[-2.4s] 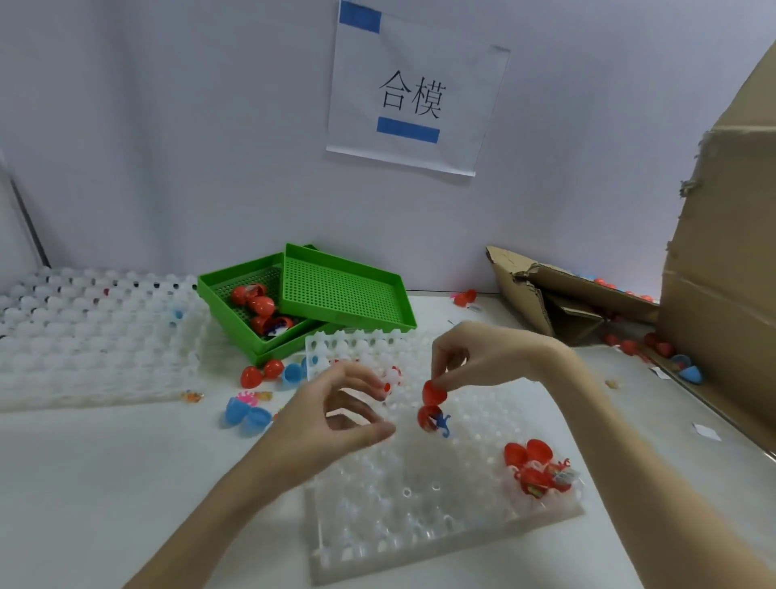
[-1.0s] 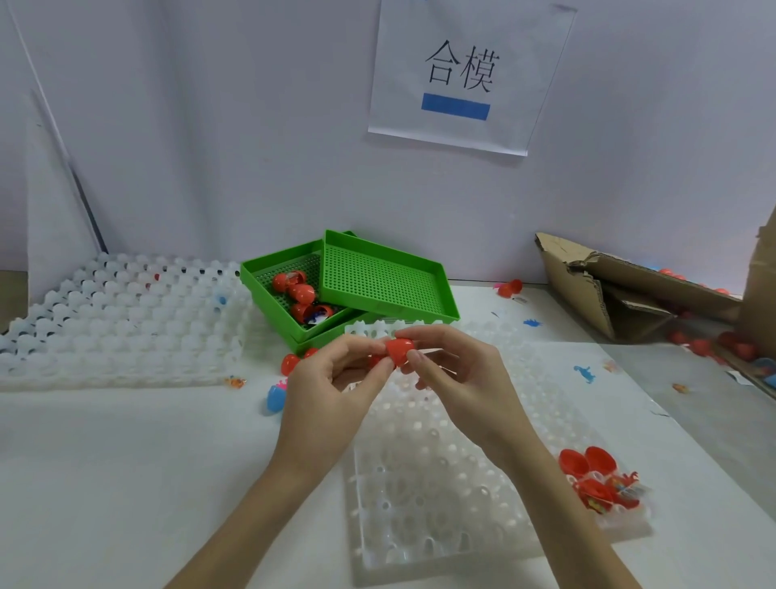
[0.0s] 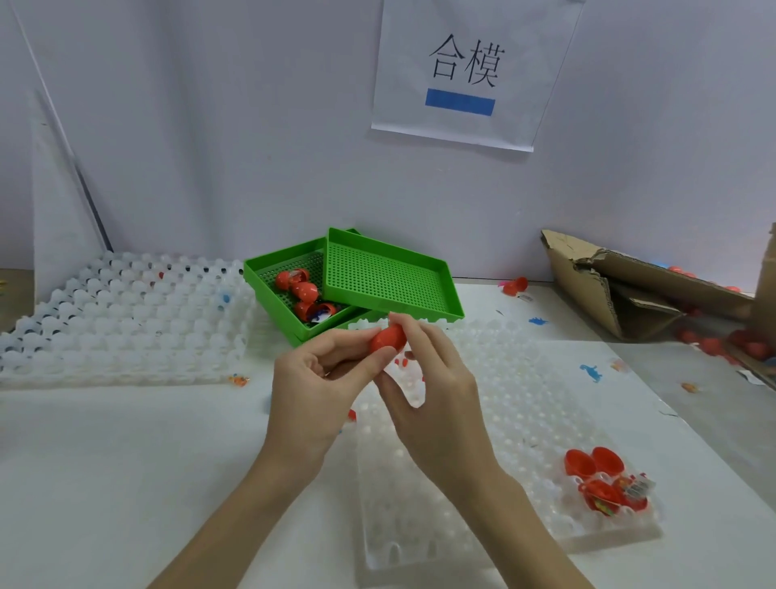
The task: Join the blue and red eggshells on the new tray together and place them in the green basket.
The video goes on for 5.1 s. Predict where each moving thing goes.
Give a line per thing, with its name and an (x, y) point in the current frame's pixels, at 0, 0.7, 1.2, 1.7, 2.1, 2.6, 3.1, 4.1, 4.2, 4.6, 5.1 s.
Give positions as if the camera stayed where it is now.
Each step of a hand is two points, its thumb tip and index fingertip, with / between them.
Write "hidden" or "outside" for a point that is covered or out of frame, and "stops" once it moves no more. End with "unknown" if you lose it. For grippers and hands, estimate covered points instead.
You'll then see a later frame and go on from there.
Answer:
red plastic eggshell with blue toy: (388, 340) (390, 352) (394, 349) (395, 350) (392, 355) (570, 204) hidden hidden hidden hidden hidden
red plastic eggshell: (592, 482) (592, 482) (592, 482) (592, 482) (592, 482) (592, 482) (592, 482) (422, 381) (415, 375) (405, 370) (398, 354)
left hand: (388, 353)/(381, 327) (406, 363)/(387, 344) (403, 360)/(389, 338) (385, 347)/(387, 349) (390, 347)/(390, 357) (348, 331)/(375, 364) (352, 332)/(377, 371) (425, 398)/(411, 382) (415, 390)/(406, 375) (409, 385)/(399, 368) (395, 368)/(398, 340)
right hand: (379, 368)/(395, 315) (391, 372)/(388, 332) (387, 366)/(395, 334) (380, 368)/(396, 313) (387, 370)/(390, 331) (567, 193)/(549, 199) (540, 419)/(538, 415) (430, 365)/(438, 374) (436, 355)/(434, 359) (413, 358)/(410, 344) (411, 354)/(406, 336)

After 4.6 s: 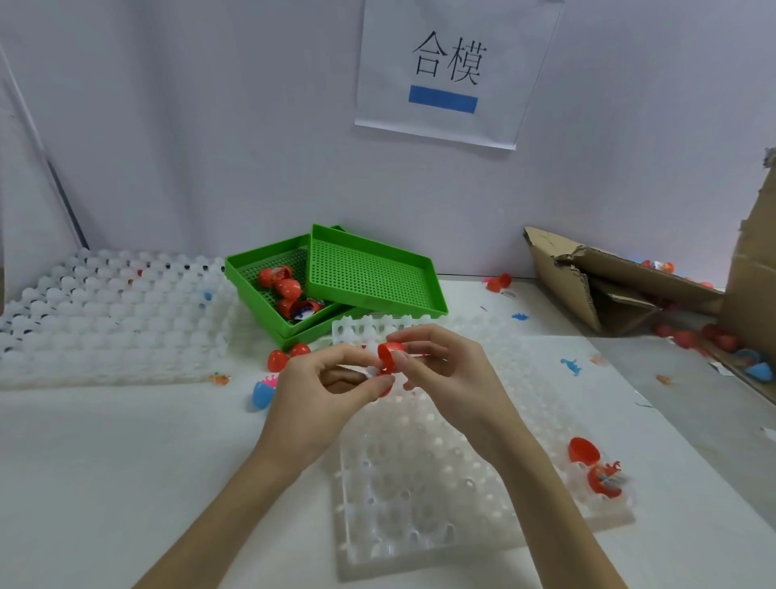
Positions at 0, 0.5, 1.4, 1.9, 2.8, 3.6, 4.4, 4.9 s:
red plastic eggshell: (387, 366) (380, 350) (372, 345) (371, 344) (365, 334) (372, 346) (379, 348) (378, 348)
left hand: (391, 380)/(381, 364) (377, 363)/(380, 336) (371, 350)/(378, 316) (362, 344)/(369, 334) (368, 347)/(357, 318) (385, 355)/(366, 332) (370, 344)/(379, 344) (382, 364)/(382, 339)
right hand: (395, 353)/(392, 340) (393, 350)/(388, 332) (390, 344)/(383, 332) (380, 349)/(381, 330) (381, 353)/(375, 304) (372, 363)/(371, 321) (365, 359)/(372, 336) (368, 367)/(378, 322)

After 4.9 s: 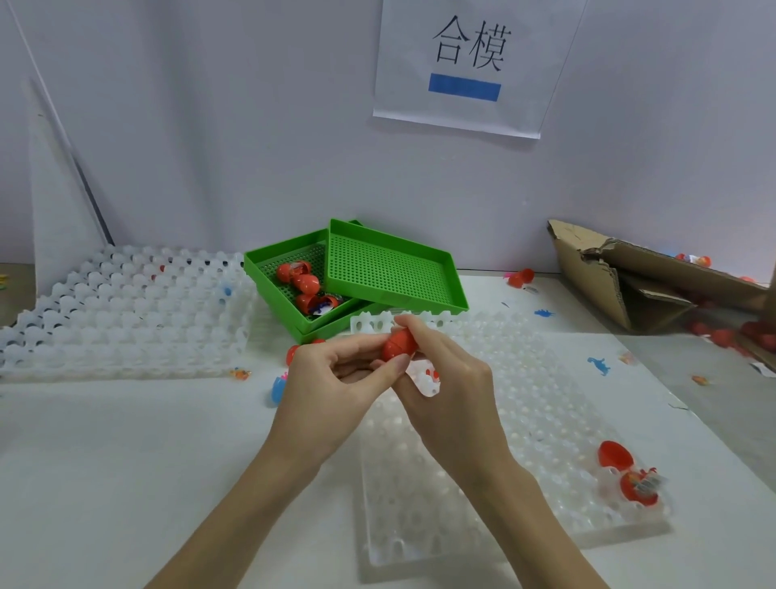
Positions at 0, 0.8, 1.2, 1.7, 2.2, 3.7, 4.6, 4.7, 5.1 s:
left hand: (404, 362)/(404, 336) (403, 350)/(399, 331) (387, 342)/(403, 346) (401, 342)/(420, 355) (402, 343)/(412, 344) (409, 352)/(400, 316) (394, 340)/(397, 335) (397, 344)/(399, 333) (397, 340)/(393, 336)
right hand: (388, 364)/(399, 319) (393, 357)/(395, 313) (381, 366)/(397, 304) (388, 367)/(388, 347) (394, 361)/(391, 312) (400, 347)/(418, 303) (394, 348)/(412, 303) stops

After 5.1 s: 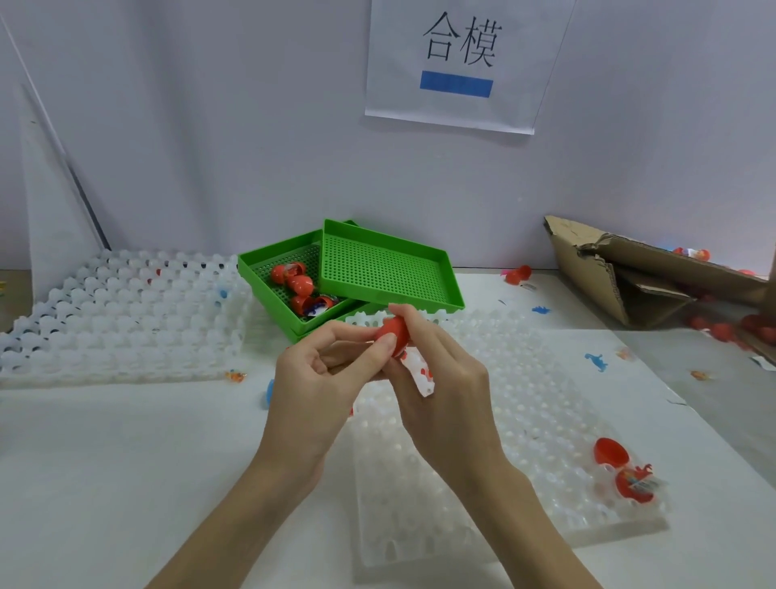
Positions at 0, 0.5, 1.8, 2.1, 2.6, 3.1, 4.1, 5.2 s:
red plastic eggshell: (392, 335) (305, 283) hidden hidden hidden hidden hidden hidden
red plastic eggshell: (624, 470) (624, 470) (612, 430) (461, 380) (411, 354) (385, 348) (371, 348) (387, 341)
left hand: (387, 340)/(384, 335) (283, 295)/(296, 288) (351, 338)/(366, 351) (450, 434)/(423, 380) (395, 363)/(385, 354) (379, 354)/(377, 343) (386, 360)/(366, 336) (378, 351)/(376, 337)
right hand: (384, 350)/(399, 305) (402, 347)/(398, 305) (590, 404)/(587, 400) (471, 366)/(476, 371) (423, 344)/(438, 353) (399, 343)/(392, 332) (390, 348)/(381, 324) (382, 354)/(380, 319)

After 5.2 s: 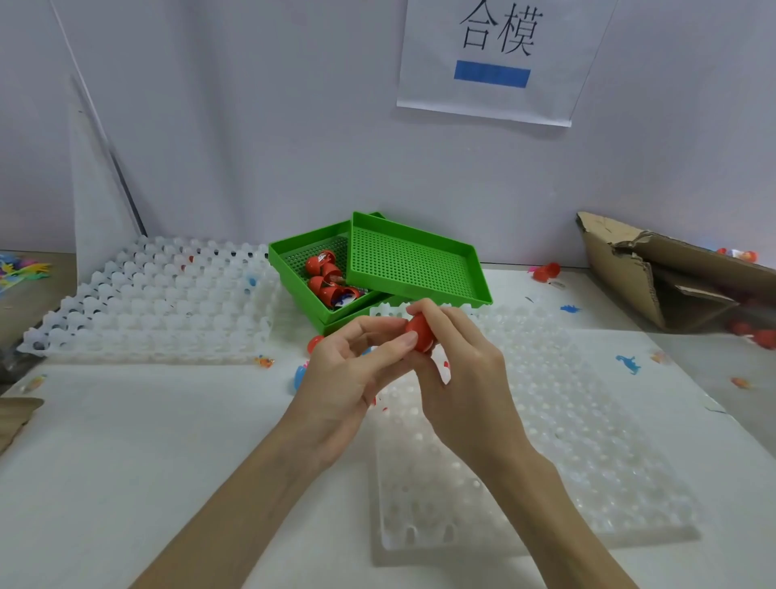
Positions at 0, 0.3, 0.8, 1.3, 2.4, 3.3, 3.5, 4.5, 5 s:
left hand: (408, 342)/(405, 329) (411, 332)/(407, 328) (403, 323)/(429, 327) (403, 325)/(423, 337) (396, 316)/(404, 327) (407, 334)/(415, 341) (406, 331)/(418, 337) (397, 322)/(432, 323) (396, 325)/(409, 330)
right hand: (411, 346)/(410, 311) (407, 344)/(410, 306) (398, 342)/(412, 307) (395, 351)/(412, 294) (394, 350)/(408, 323) (412, 346)/(410, 317) (396, 350)/(406, 302) (399, 348)/(416, 293) (399, 349)/(413, 299)

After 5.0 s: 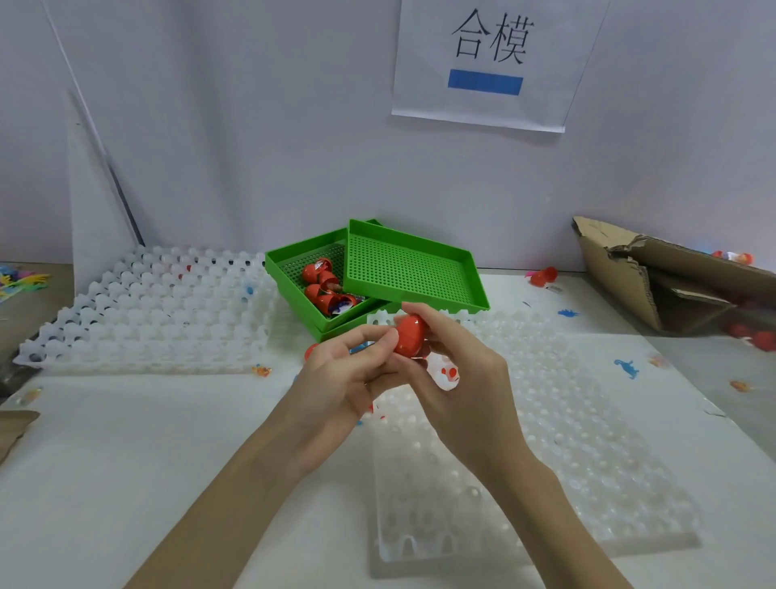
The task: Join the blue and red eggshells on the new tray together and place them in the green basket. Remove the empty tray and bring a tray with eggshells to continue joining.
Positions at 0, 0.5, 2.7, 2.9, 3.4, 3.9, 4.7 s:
white plastic egg tray: (510, 423) (510, 423) (421, 258) (232, 233) (153, 263) (171, 297) (112, 313)
left hand: (391, 333)/(406, 338) (397, 328)/(415, 344) (235, 344)/(240, 311) (101, 272)/(85, 243) (33, 274)/(52, 305) (142, 308)/(132, 292) outside
right hand: (395, 357)/(409, 306) (397, 355)/(409, 321) (546, 216)/(520, 226) (375, 201)/(353, 218) (263, 236)/(263, 264) (295, 294)/(281, 288) outside

